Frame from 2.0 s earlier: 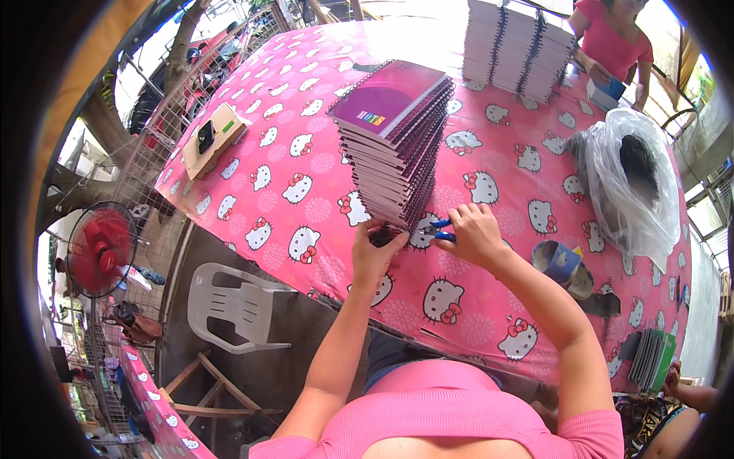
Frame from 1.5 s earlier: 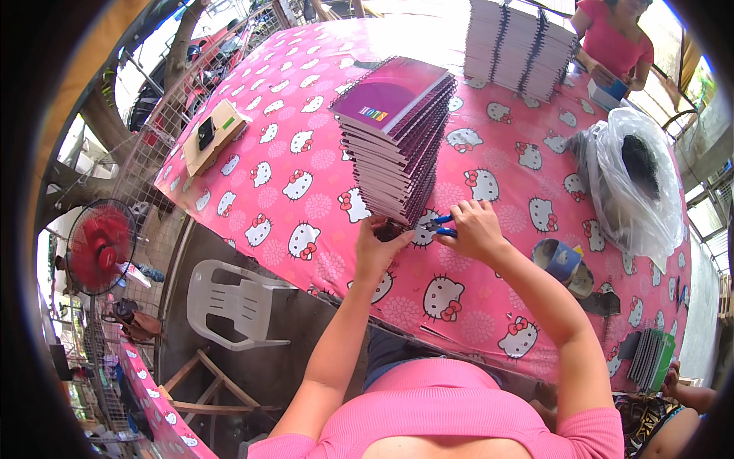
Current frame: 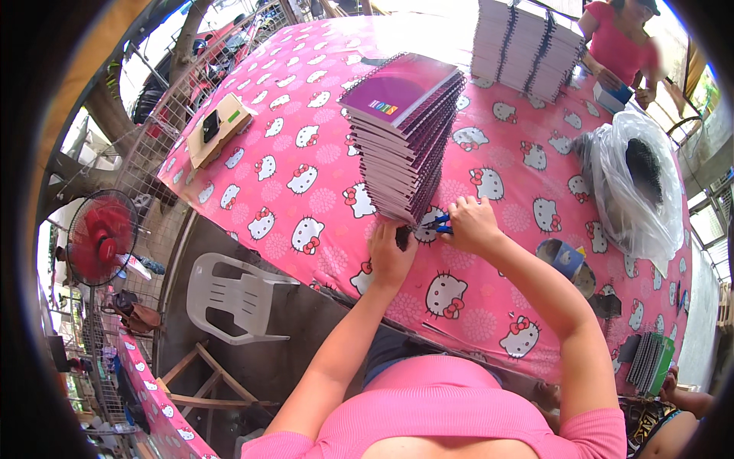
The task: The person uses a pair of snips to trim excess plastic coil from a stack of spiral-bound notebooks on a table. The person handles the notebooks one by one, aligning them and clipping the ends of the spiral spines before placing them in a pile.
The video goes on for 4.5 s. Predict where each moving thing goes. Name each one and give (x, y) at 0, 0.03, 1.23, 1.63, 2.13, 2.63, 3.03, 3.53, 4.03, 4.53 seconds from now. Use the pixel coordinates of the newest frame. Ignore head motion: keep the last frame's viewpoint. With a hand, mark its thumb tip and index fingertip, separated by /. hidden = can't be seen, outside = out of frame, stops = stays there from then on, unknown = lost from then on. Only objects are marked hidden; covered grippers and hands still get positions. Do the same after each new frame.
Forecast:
blue-handled snips: (439, 225) (439, 225) (508, 253) (508, 253) (492, 283) (537, 324) (533, 313) (591, 229) (542, 195) (440, 143)
bunch of black coil clippings: (403, 238) (403, 237) (408, 248) (423, 248) (533, 223) (646, 157) hidden hidden hidden hidden
left hand: (411, 234)/(402, 222) (411, 234)/(402, 222) (411, 250)/(414, 238) (432, 253)/(436, 244) (553, 209)/(554, 199) (648, 170)/(649, 149) (609, 224)/(611, 189) (361, 90)/(369, 60) (463, 121)/(467, 81) (448, 105)/(463, 93)
right hand: (443, 236)/(458, 212) (441, 236)/(456, 212) (645, 174)/(663, 210) (497, 288)/(520, 271) (467, 288)/(503, 268) (502, 327)/(531, 312) (500, 325)/(532, 309) (570, 238)/(592, 226) (634, 163)/(652, 154) (433, 180)/(444, 141)

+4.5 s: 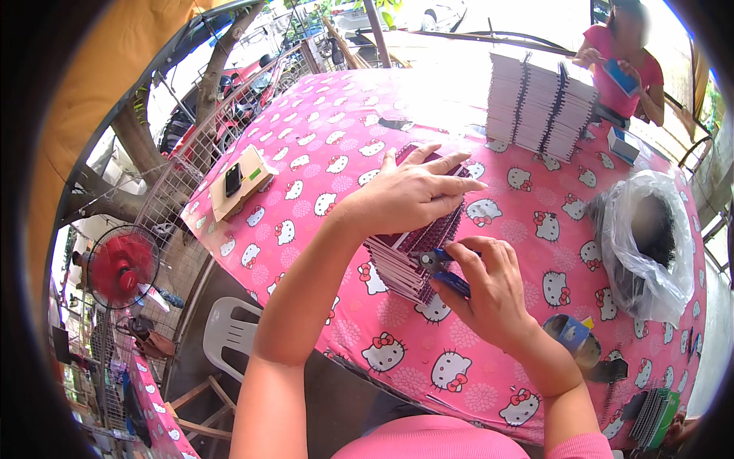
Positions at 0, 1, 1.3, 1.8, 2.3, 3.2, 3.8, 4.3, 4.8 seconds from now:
blue-handled snips: (442, 267) (644, 219) (562, 248) (445, 265) (455, 268) (459, 286) (457, 287) (465, 271) (449, 275)
stack of purple spiral notebooks: (411, 235) (419, 233) (415, 236) (412, 234) (412, 228) (416, 230) (411, 220) stops
left hand: (458, 202)/(475, 184) (429, 218)/(455, 190) (433, 224)/(464, 190) (433, 217)/(465, 188) (431, 225)/(464, 190) (428, 231)/(467, 190) (438, 240)/(425, 242) (438, 238)/(425, 242) (446, 243)/(421, 241)
right hand: (439, 282)/(451, 246) (629, 222)/(640, 214) (552, 247)/(563, 230) (441, 276)/(447, 244) (448, 279)/(463, 243) (451, 271)/(447, 281) (450, 275)/(447, 274) (451, 277)/(454, 265) (445, 290)/(457, 259)

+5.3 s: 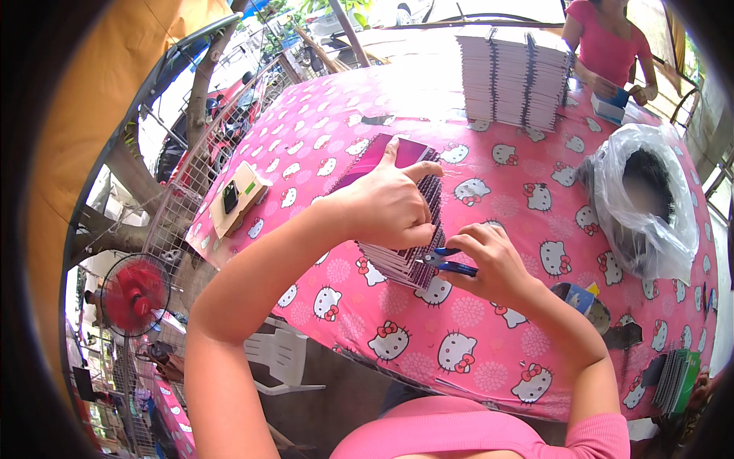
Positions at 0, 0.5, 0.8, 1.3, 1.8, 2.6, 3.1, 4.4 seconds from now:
blue-handled snips: (446, 260) (447, 261) (442, 263) (446, 262) (444, 278) (440, 269) (442, 273) (446, 280)
stack of purple spiral notebooks: (396, 210) (397, 206) (392, 201) (390, 201) (387, 201) (387, 199) (386, 198) (390, 204)
left hand: (417, 225)/(407, 226) (398, 245)/(425, 228) (392, 249)/(412, 245) (397, 248)/(398, 248) (394, 254)/(399, 250) (394, 259)/(409, 251) (398, 258)/(421, 245) outside
right hand: (441, 272)/(449, 244) (438, 272)/(443, 254) (439, 274)/(449, 244) (436, 276)/(442, 254) (435, 270)/(442, 267) (438, 285)/(445, 253) (437, 285)/(445, 257) (435, 276)/(444, 279)

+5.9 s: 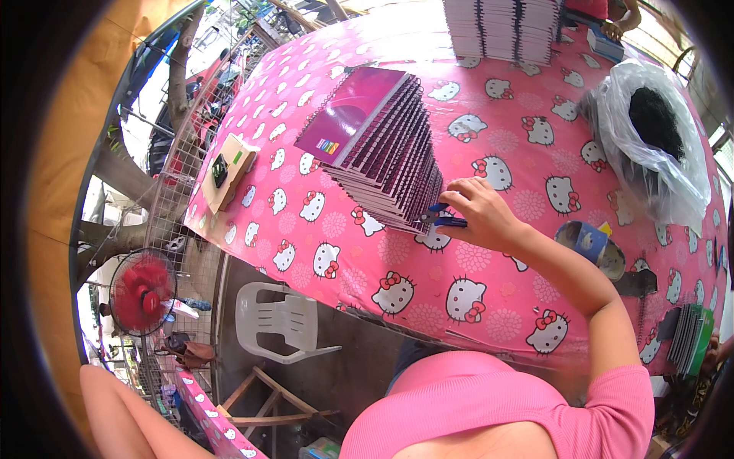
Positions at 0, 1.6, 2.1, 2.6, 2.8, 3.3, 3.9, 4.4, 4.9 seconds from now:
blue-handled snips: (442, 216) (441, 219) (442, 221) (449, 231) (441, 225) (456, 237) (441, 230) stops
right hand: (442, 228)/(444, 199) (443, 233)/(443, 202) (443, 229)/(450, 216) (435, 230)/(447, 231) (442, 235)/(451, 224) (439, 228)/(452, 232) (446, 240)/(446, 217) (443, 238)/(450, 217) (446, 240)/(452, 226)

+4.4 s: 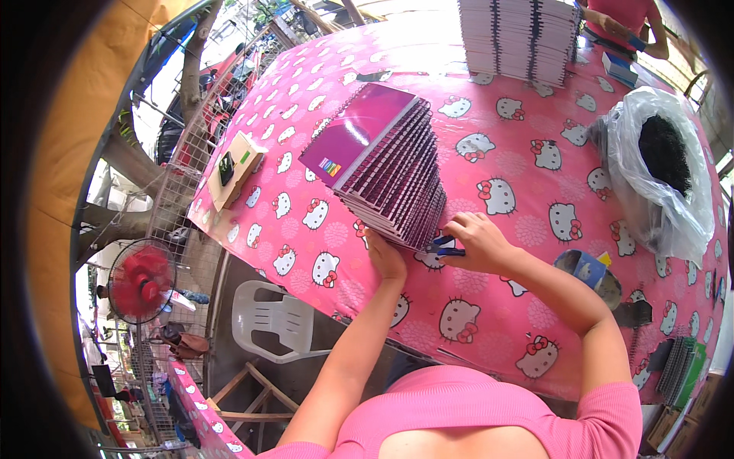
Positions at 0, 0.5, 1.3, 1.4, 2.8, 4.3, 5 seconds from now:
blue-handled snips: (444, 246) (444, 251) (455, 251) (464, 252) (451, 249) (450, 249) (502, 245)
left hand: (365, 230)/(370, 219) (366, 228)/(371, 217) (365, 229)/(369, 219) (366, 229)/(371, 218) (367, 228)/(370, 216) (370, 226)/(374, 215) (414, 251)/(401, 228)
right hand: (443, 256)/(451, 236) (446, 259)/(453, 245) (445, 250)/(456, 242) (445, 249)/(457, 244) (449, 258)/(458, 243) (452, 260)/(457, 240) (448, 267)/(467, 222)

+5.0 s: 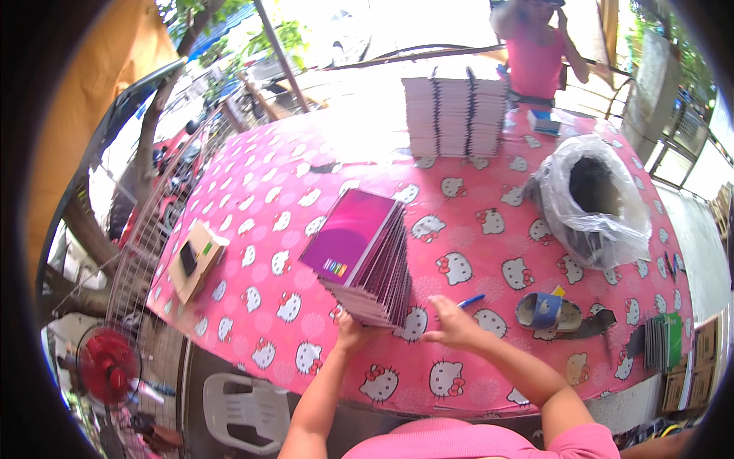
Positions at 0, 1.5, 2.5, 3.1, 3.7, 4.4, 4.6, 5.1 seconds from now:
stack of purple spiral notebooks: (361, 255) (522, 130) (521, 123) (524, 121) (526, 122) (549, 128) stops
left hand: (388, 329)/(373, 311) (518, 187)/(502, 164) (518, 171)/(502, 164) (536, 181)/(537, 179) (538, 176)/(538, 176) (585, 285)/(579, 274) (651, 326)/(637, 329) unknown
right hand: (423, 337)/(432, 295) (530, 381)/(537, 375) (535, 379)/(541, 375) (538, 379)/(542, 375) (538, 382)/(541, 377) (664, 344)/(681, 327) (685, 324)/(673, 325) unknown

